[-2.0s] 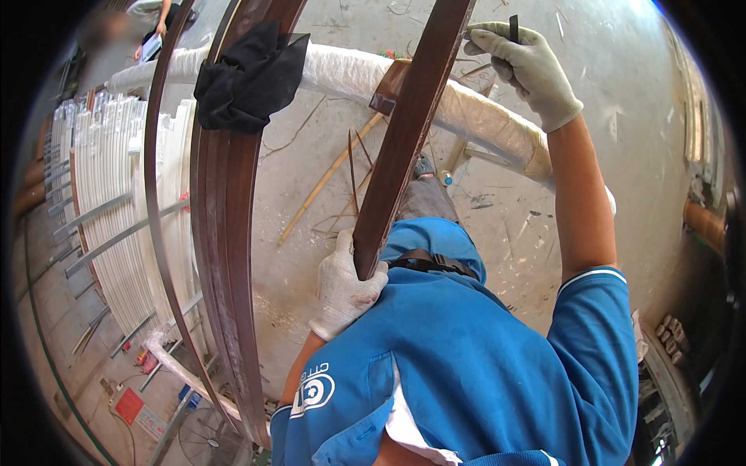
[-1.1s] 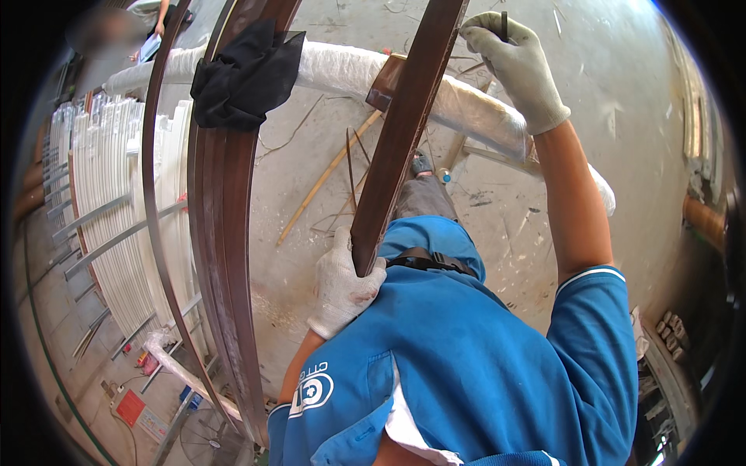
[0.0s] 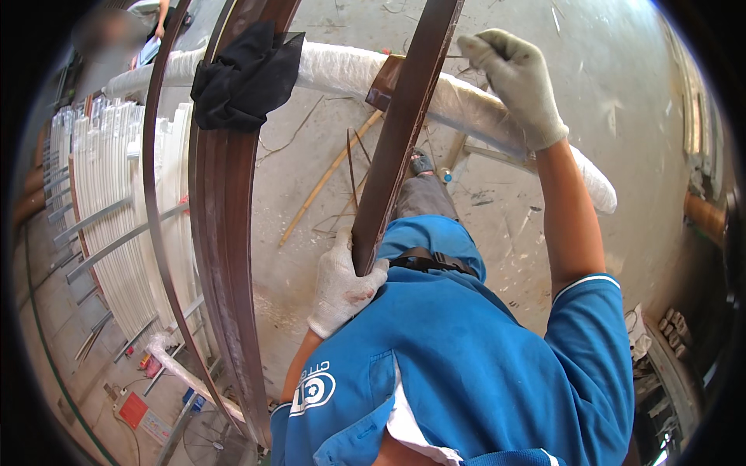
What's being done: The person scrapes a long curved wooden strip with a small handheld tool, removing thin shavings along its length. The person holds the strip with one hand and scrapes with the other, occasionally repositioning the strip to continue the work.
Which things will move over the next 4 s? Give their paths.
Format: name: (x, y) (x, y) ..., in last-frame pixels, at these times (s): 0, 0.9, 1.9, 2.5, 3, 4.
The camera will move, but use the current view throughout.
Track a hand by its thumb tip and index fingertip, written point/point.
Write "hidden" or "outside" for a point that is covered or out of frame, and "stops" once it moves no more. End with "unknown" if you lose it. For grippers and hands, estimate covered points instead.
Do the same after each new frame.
small black scraper blade: (499, 49) (503, 27) (495, 50) (480, 49) (473, 41) (472, 26)
right hand: (464, 43)/(458, 44) (465, 30)/(458, 34) (463, 43)/(460, 41) (462, 38)/(455, 21) (461, 41)/(456, 23) (442, 26)/(440, 18)

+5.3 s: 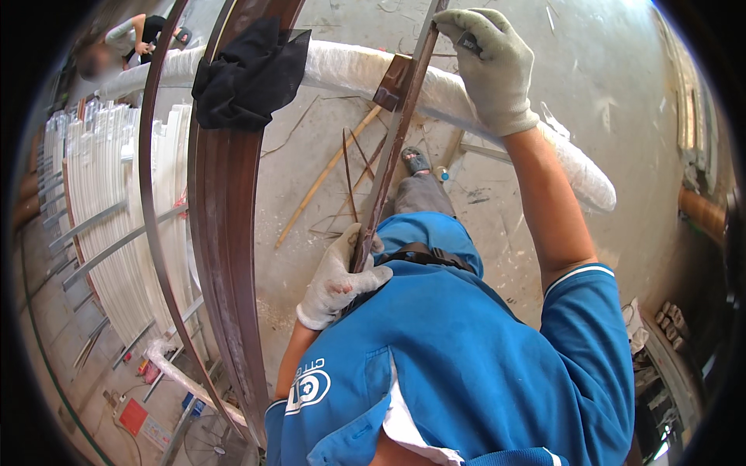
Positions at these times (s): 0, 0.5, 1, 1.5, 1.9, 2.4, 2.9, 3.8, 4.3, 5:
small black scraper blade: (470, 43) (490, 6) (477, 2) outside (479, 11) (480, 8) (519, 2) (480, 27) (490, 26) (508, 33)
left hand: (392, 274)/(378, 248) (392, 275)/(379, 251) (393, 272)/(378, 250) (394, 271)/(378, 249) (395, 272)/(379, 248) (395, 271)/(379, 247) (397, 273)/(378, 246) (395, 271)/(380, 245) (397, 265)/(375, 239) (394, 255)/(369, 237)
right hand: (445, 28)/(441, 17) outside/(447, 1) outside outside outside (440, 1)/(450, 3) outside/(485, 6) (443, 34)/(438, 22) (454, 24)/(446, 29) (467, 34)/(457, 39)

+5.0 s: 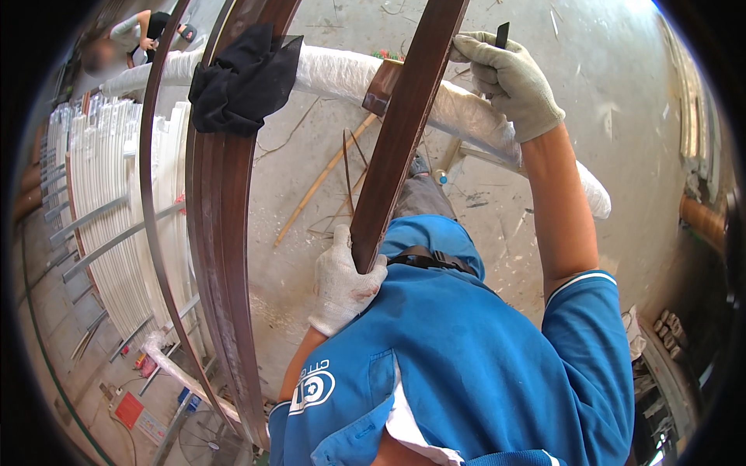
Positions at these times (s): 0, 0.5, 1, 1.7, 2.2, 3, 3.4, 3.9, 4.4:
long dark brown wooden strip: (400, 135) (400, 137) (399, 139) (395, 142) (389, 150) (384, 177) (360, 203) (358, 220) (383, 225)
small black scraper blade: (501, 37) (491, 43) (488, 51) (477, 83) hidden hidden (411, 107) hidden hidden
left hand: (383, 258)/(360, 239) (379, 257)/(356, 242) (384, 262)/(363, 240) (386, 263)/(364, 240) (396, 251)/(369, 210) (390, 240)/(383, 196) (337, 324)/(326, 301) (323, 348)/(315, 338) (342, 349)/(323, 339)
right hand: (459, 38)/(449, 44) (462, 45)/(460, 49) (465, 42)/(463, 28) (449, 79)/(450, 66) (489, 56)/(475, 45) (402, 140)/(398, 131) (400, 85)/(396, 76) outside outside

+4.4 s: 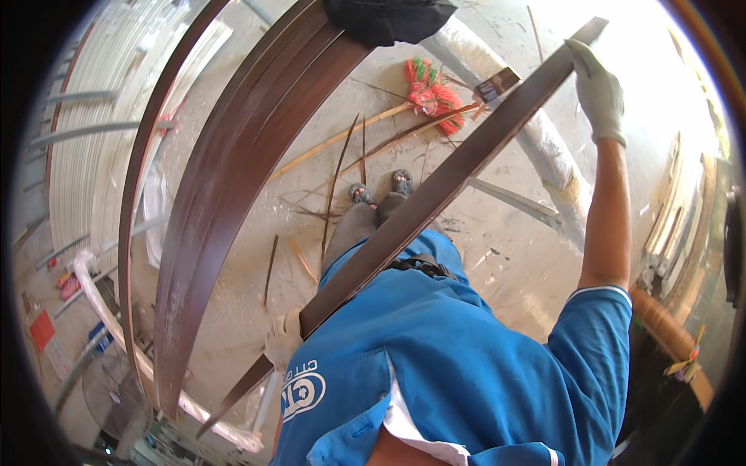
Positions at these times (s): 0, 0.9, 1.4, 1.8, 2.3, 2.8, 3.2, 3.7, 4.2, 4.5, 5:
long dark brown wooden strip: (429, 198) (348, 263) (335, 277) (346, 251) (358, 240) (396, 179) (383, 198) (319, 247) (307, 295) (297, 285) (320, 251)
left hand: (309, 324)/(291, 307) (321, 315)/(304, 302) (290, 337)/(270, 325) (318, 303)/(305, 295) (321, 309)/(310, 300) (294, 307)/(288, 307) (293, 315)/(289, 313) (300, 305)/(296, 304) (266, 360)/(263, 355) (293, 317)/(296, 313) (299, 303)/(294, 302)
right hand: (575, 56)/(569, 44) (362, 295)/(341, 280) (525, 112)/(526, 83) (397, 232)/(383, 218) (361, 284)/(334, 270) (572, 76)/(572, 57) (562, 31)/(553, 13) (347, 237)/(329, 224) (481, 119)/(464, 91) (320, 272)/(306, 264) (328, 282)/(308, 269)

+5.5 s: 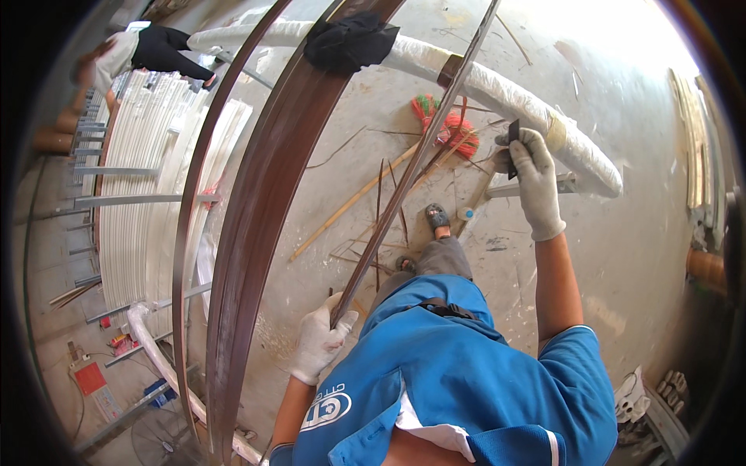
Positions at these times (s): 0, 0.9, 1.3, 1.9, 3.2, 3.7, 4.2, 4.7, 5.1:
long dark brown wooden strip: (394, 205) (436, 151) (435, 157) (425, 180) (424, 177) (438, 150) (439, 149) (443, 144) (438, 151)
small black scraper blade: (513, 146) (522, 48) (525, 51) (529, 52) (550, 30) (527, 34) (527, 33) (548, 21) (527, 31)
left hand: (354, 321)/(342, 310) (364, 337)/(337, 316) (350, 342)/(334, 323) (352, 339)/(335, 323) (364, 338)/(341, 323) stops
right hand: (513, 143)/(506, 137) (498, 48)/(495, 56) (504, 54)/(501, 59) (511, 53)/(512, 56) (535, 29)/(529, 34) (510, 37)/(506, 43) (508, 35)/(507, 46) (530, 16)/(531, 25) (508, 33)/(512, 39)

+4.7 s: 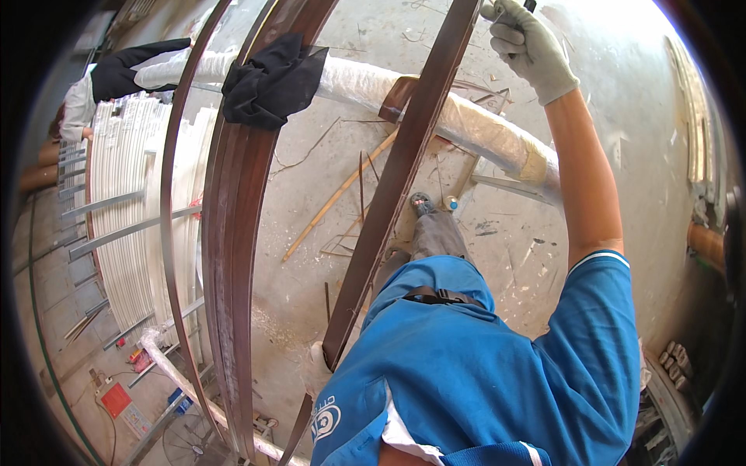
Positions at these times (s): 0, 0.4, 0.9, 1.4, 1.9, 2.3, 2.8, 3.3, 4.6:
small black scraper blade: (529, 7) (501, 19) outside outside outside outside outside (458, 20) (468, 55)
left hand: (345, 359)/(324, 347) (345, 358)/(323, 346) (342, 362)/(324, 351) (343, 360)/(325, 350) (342, 361)/(327, 349) (342, 360)/(327, 351) (336, 364)/(326, 358) (341, 338)/(331, 323) (341, 328)/(334, 314)
right hand: (504, 0)/(506, 14) (475, 25)/(482, 31) outside/(517, 10) outside/(510, 1) outside/(495, 11) outside/(494, 11) outside/(478, 4) (428, 20)/(436, 20) (441, 67)/(442, 80)

